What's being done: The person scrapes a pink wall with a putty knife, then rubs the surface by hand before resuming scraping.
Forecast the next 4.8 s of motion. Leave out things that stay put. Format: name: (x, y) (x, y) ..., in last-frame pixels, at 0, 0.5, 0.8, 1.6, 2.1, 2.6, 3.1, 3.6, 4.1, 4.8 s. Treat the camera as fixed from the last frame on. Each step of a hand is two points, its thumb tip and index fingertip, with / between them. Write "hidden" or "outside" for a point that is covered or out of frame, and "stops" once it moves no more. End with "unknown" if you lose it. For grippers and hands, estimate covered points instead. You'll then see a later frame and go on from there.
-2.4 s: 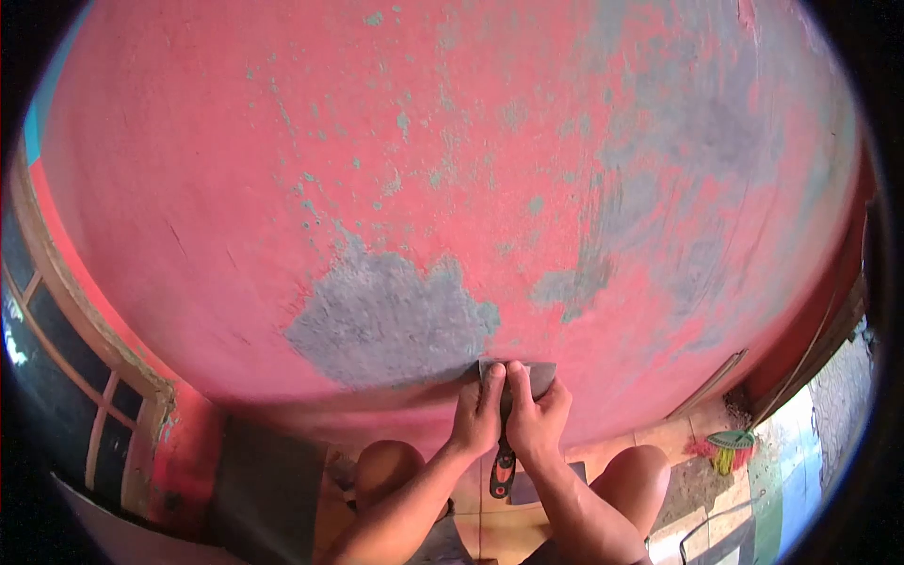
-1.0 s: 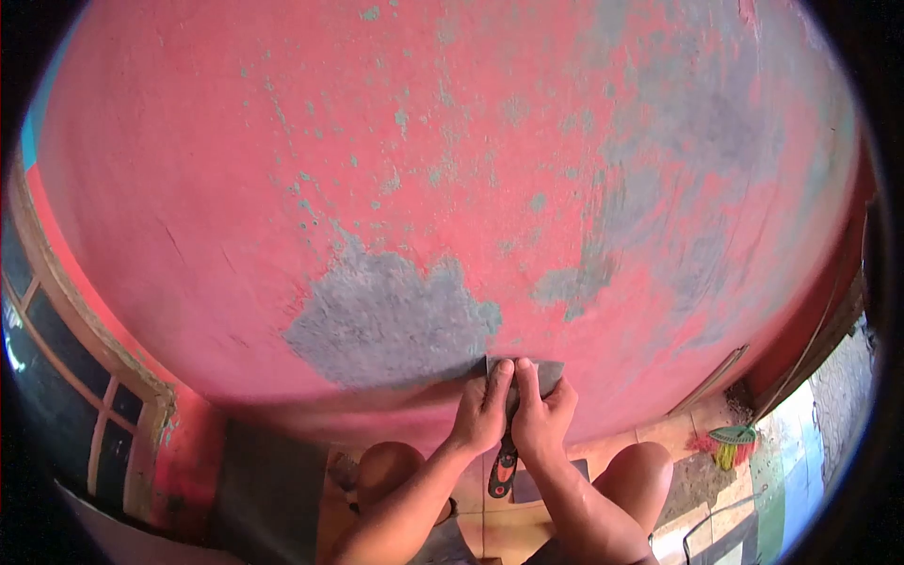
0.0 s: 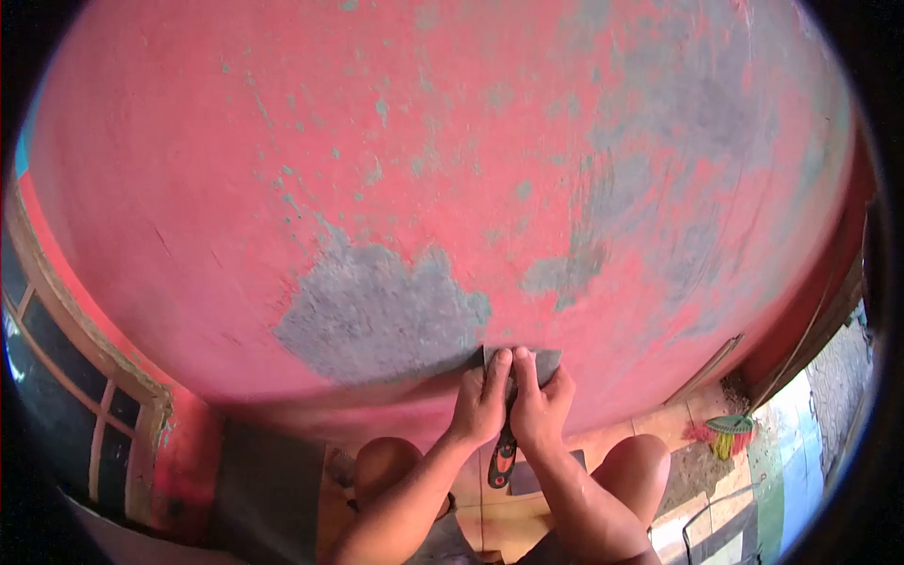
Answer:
putty knife with black and orange handle: (510, 410) (510, 410) (508, 406) (513, 412) (565, 396) (579, 397) (526, 417) (521, 414) (597, 396) (698, 389)
left hand: (502, 359)/(520, 373) (499, 348)/(520, 364) (498, 351)/(519, 365) (503, 354)/(523, 372) (527, 383)/(484, 338) (545, 423)/(553, 399) (503, 391)/(511, 403) (509, 392)/(512, 401) (495, 383)/(439, 344) (529, 455)/(539, 408)
right hand: (523, 357)/(516, 371) (522, 349)/(515, 366) (522, 349)/(513, 362) (529, 352)/(521, 368) (599, 333)/(582, 349) (615, 334)/(598, 348) (536, 356)/(527, 371) (533, 354)/(525, 374) (637, 327)/(620, 340) (752, 329)/(729, 338)

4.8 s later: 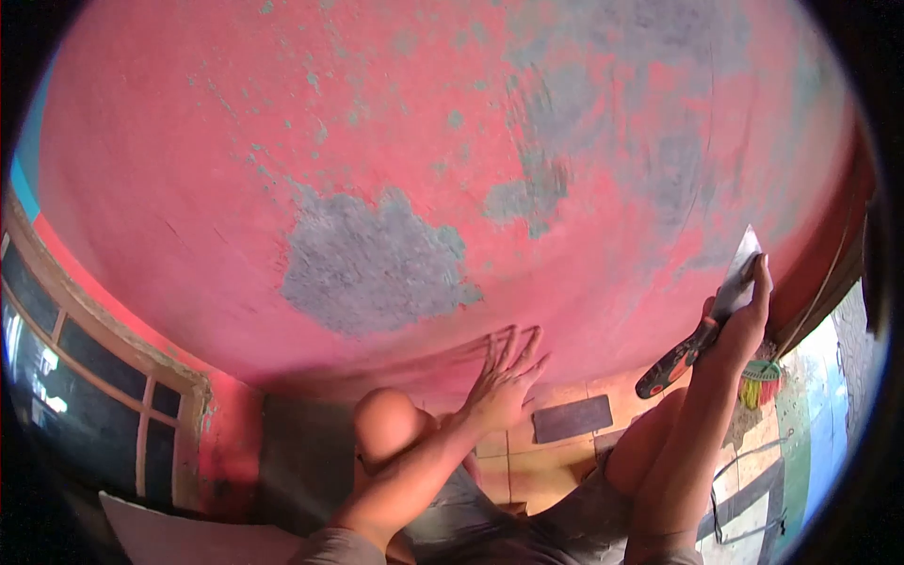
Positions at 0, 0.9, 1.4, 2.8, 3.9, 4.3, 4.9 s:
left hand: (542, 398)/(549, 348) (534, 424)/(537, 391) unknown
right hand: (765, 256)/(741, 266) (774, 262)/(759, 264) (776, 265)/(758, 265) (762, 258)/(741, 257) (761, 258)/(733, 249) stops

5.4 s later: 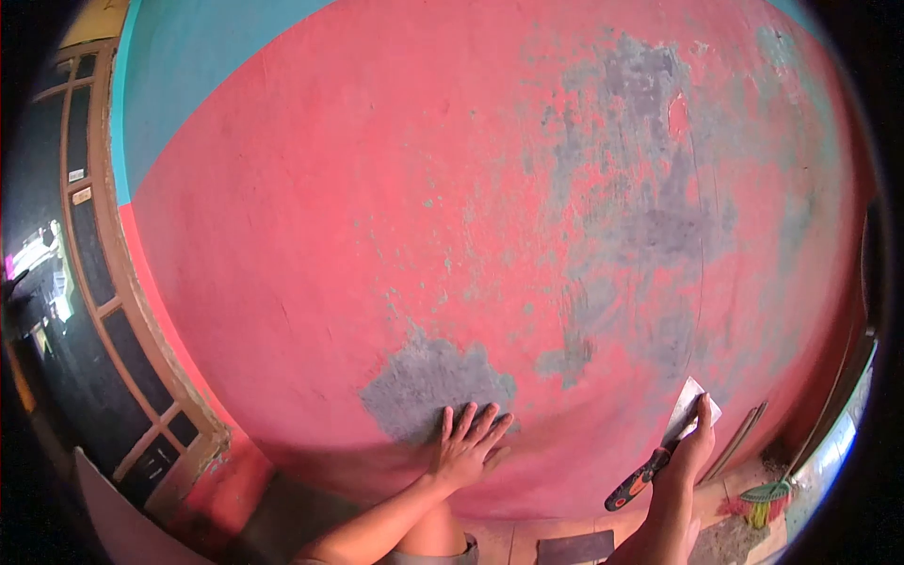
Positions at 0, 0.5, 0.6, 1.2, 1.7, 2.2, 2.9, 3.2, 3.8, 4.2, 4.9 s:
putty knife with black and orange handle: (667, 448) (666, 447) (665, 447) (570, 470) (532, 465) stops
left hand: (505, 451)/(510, 419) (494, 441)/(487, 407) (488, 436)/(475, 402) (538, 454)/(531, 438) (522, 434)/(541, 438) (522, 431)/(540, 436) stops
right hand: (709, 397)/(692, 397) (708, 396)/(691, 395) (706, 396)/(690, 395) (585, 424)/(579, 433) (542, 423)/(538, 436) stops

